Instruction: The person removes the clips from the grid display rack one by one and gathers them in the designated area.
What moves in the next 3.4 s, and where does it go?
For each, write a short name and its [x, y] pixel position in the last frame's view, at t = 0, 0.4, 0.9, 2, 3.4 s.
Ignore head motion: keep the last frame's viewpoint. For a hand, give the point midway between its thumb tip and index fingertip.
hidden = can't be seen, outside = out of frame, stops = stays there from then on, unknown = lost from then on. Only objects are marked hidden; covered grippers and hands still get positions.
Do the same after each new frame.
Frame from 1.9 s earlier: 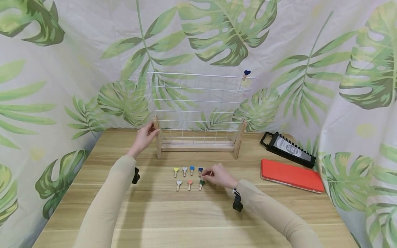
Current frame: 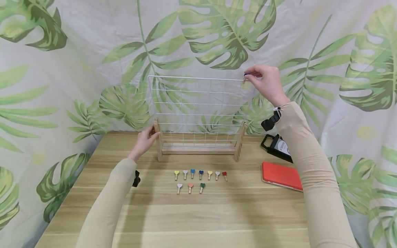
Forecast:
dark blue heart clip: [246, 77] [245, 77] [250, 77] [228, 137] [211, 187]
right hand: [237, 75] [237, 75] [243, 75] [221, 136] [203, 184]

